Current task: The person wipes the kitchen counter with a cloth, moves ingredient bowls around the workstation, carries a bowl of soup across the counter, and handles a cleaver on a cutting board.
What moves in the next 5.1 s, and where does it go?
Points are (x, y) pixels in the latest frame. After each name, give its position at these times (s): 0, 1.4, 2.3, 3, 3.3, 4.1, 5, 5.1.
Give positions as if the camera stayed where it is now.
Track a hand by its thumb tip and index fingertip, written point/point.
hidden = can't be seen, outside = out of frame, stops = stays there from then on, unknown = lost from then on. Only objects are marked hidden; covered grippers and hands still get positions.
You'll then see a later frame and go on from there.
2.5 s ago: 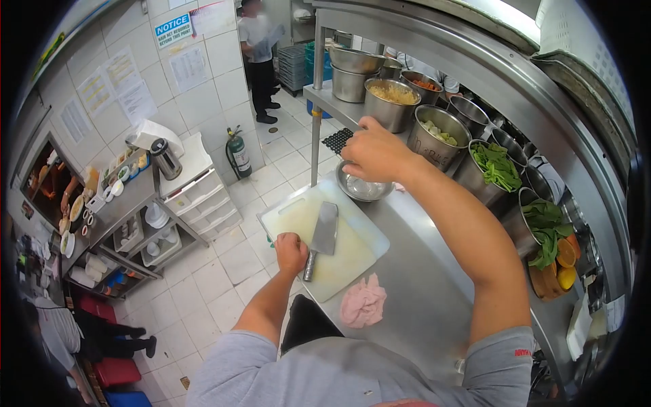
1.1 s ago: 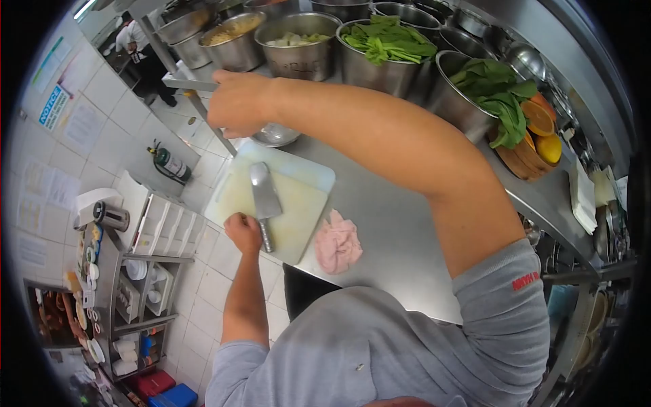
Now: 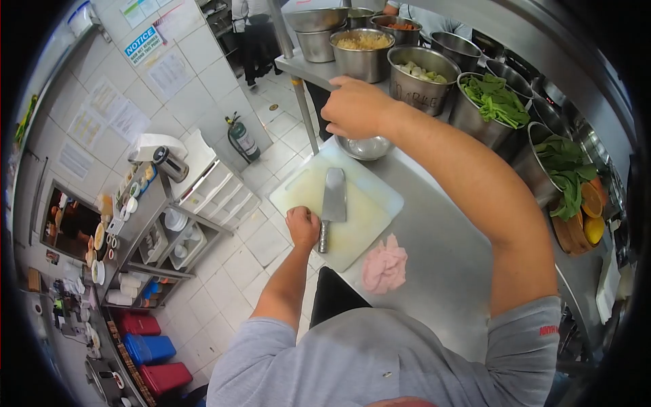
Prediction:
steel cleaver: (333, 206) (333, 206) (333, 206) (333, 206) (333, 206) (336, 205) (316, 203) (315, 203)
left hand: (313, 214)/(310, 215) (312, 214)/(310, 214) (312, 213)/(309, 213) (315, 216)/(312, 212) (317, 216)/(314, 201) (335, 241)/(340, 234) (330, 235)/(335, 225) (329, 234)/(334, 225)

